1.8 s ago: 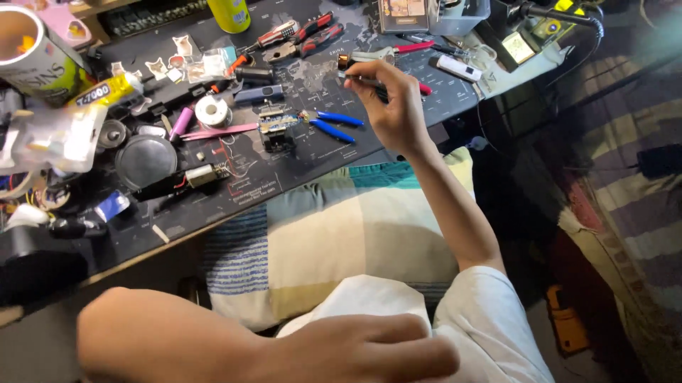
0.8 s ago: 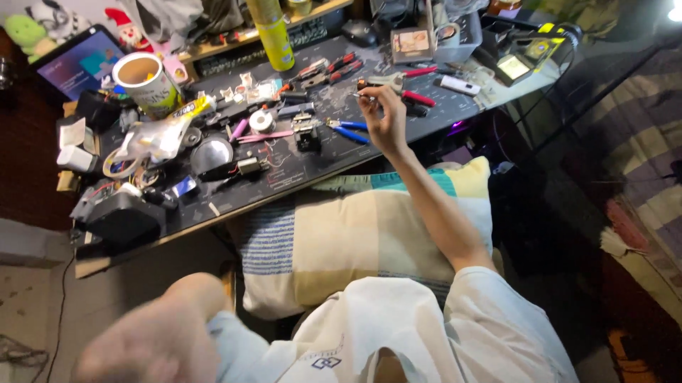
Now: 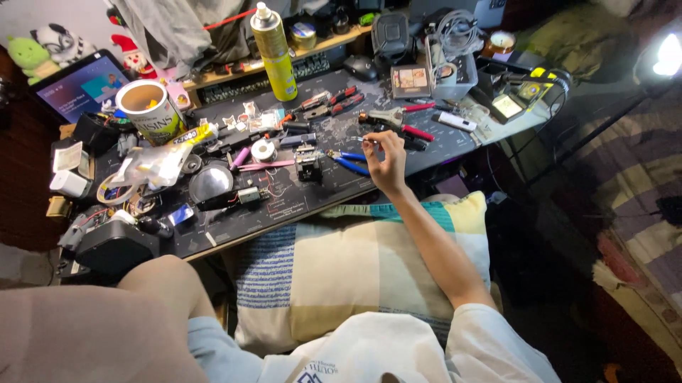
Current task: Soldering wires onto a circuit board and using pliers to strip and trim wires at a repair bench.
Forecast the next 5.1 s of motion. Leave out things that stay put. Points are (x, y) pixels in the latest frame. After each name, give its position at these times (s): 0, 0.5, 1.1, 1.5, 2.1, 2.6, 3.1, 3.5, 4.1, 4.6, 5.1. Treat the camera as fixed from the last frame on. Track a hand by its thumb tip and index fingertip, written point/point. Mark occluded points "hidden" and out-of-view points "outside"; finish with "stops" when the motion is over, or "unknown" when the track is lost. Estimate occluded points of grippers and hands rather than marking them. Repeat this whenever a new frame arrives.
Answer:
curved metal tweezers: (368, 140) (355, 144) (340, 149) (340, 151) (329, 148) stops
left hand: (157, 374)/(144, 333) outside/(210, 287) (309, 155)/(305, 138) (309, 164)/(293, 140) (288, 151)/(290, 146) (289, 151)/(291, 147) (290, 150)/(295, 147) (292, 152)/(298, 149) (290, 150)/(298, 149) (291, 151)/(298, 150) (302, 154)/(302, 151)
right hand: (365, 141)/(365, 140) (362, 138)/(361, 138) (345, 147)/(344, 146) (345, 148)/(340, 148) (329, 145)/(327, 147) (329, 143)/(327, 147) (332, 137)/(326, 147) stops

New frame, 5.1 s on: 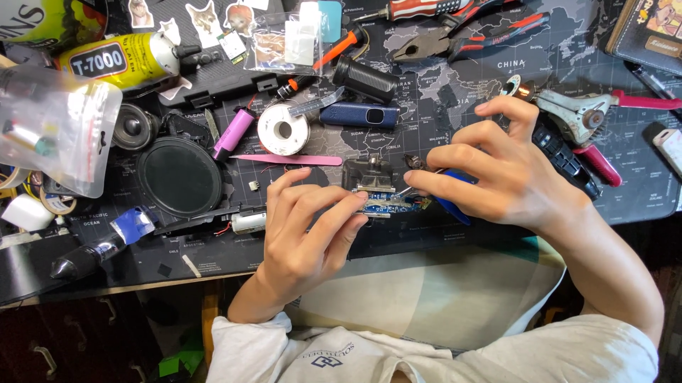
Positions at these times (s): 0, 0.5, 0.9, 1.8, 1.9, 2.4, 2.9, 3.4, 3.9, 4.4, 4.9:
curved metal tweezers: (409, 189) (410, 190) (410, 197) (404, 221) (404, 222) (406, 224) (411, 234) (407, 233) (407, 235) (409, 235) (423, 212)
left hand: (360, 214)/(361, 197) (361, 211)/(362, 198) (370, 215)/(368, 202) (378, 226)/(377, 225) (378, 228)/(377, 225) (380, 233)/(379, 228) (383, 231)/(379, 228) (379, 232)/(377, 228) (370, 230)/(377, 228) (373, 229)/(377, 225) (382, 215)/(375, 217)
right hand: (430, 167)/(413, 177) (422, 173)/(414, 174) (419, 188)/(415, 184) (417, 212)/(408, 208) (416, 213)/(408, 210) (420, 218)/(410, 211) (429, 225)/(416, 213) (423, 219)/(412, 212) (424, 223)/(414, 218) (427, 222)/(417, 216) (442, 208)/(432, 198)

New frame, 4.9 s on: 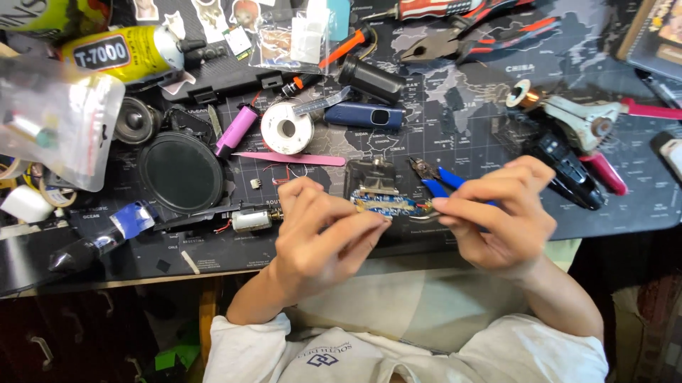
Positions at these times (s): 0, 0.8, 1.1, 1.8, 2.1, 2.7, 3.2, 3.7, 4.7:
curved metal tweezers: (426, 216) (410, 213) (406, 215) (407, 233) (407, 233) (406, 230) (411, 245) (409, 243) (414, 237)
left hand: (386, 218)/(378, 220) (386, 221)/(378, 221) (386, 222)/(380, 223) (390, 238)/(386, 234) (386, 242)/(388, 239) (379, 242)/(383, 240) (381, 242)/(382, 238) (379, 241)/(383, 237) (388, 234)/(383, 228)
right hand: (445, 213)/(436, 202) (419, 209)/(415, 204) (416, 211)/(415, 209) (418, 226)/(414, 225) (416, 228)/(414, 227) (414, 226)/(409, 221) (426, 237)/(419, 229) (420, 236)/(417, 227) (429, 235)/(429, 222)

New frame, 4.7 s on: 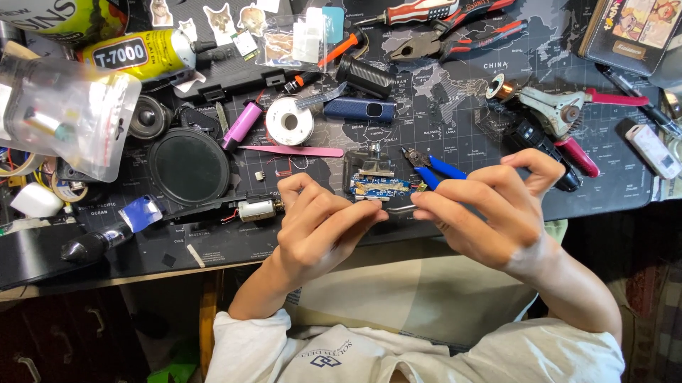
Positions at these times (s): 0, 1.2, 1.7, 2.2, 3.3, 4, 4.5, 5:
curved metal tweezers: (405, 209) (416, 191) (419, 190) (417, 189) (413, 186) (419, 186) (420, 198) (416, 193)
left hand: (382, 209)/(377, 203) (396, 206)/(382, 194) (393, 201)/(389, 201) (388, 197)/(389, 191) stops
right hand: (419, 205)/(418, 195) (425, 188)/(429, 183) (425, 185)/(430, 182) (426, 181)/(427, 181) (418, 179)/(422, 176) (428, 180)/(428, 176) (429, 199)/(432, 187) (421, 197)/(429, 188)

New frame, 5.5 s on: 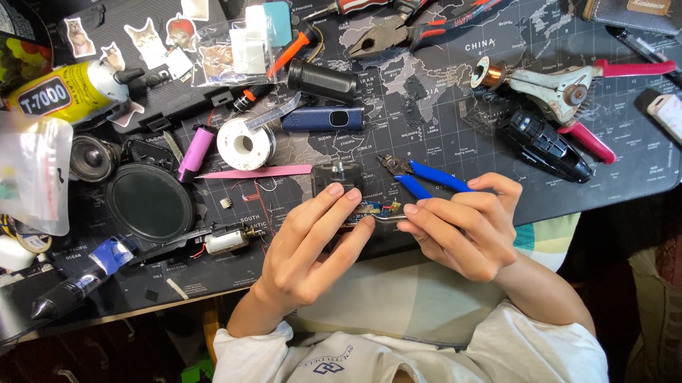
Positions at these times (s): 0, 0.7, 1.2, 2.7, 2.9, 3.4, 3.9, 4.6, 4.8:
right hand: (403, 219)/(410, 210) (405, 213)/(409, 203) (396, 204)/(402, 199) (396, 205)/(407, 204) (397, 205)/(407, 205) stops

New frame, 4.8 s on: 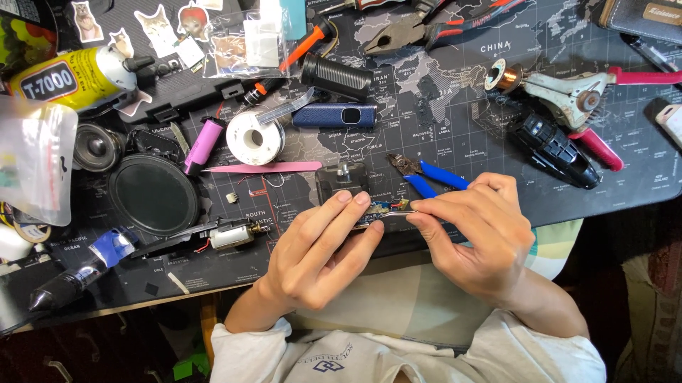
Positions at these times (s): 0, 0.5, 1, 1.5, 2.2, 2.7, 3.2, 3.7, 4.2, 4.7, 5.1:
curved metal tweezers: (400, 214) (401, 213) (402, 213) (404, 211) (429, 191) (420, 212) (415, 211) (408, 209) stops
left hand: (368, 224)/(376, 222) (367, 218)/(379, 218) (364, 217)/(377, 218) (362, 230)/(382, 223) (381, 229)/(392, 233) (377, 226)/(388, 226) (366, 223)/(387, 218) (368, 209)/(379, 212) (370, 211)/(380, 212) (378, 226)/(363, 220) (377, 227)/(360, 220)
right hand: (410, 208)/(418, 211) (411, 209)/(419, 211) (410, 210)/(418, 208) (413, 210)/(421, 204) (440, 199)/(440, 181) (447, 217)/(437, 201) (429, 198)/(431, 199) (424, 204)/(423, 195) stops

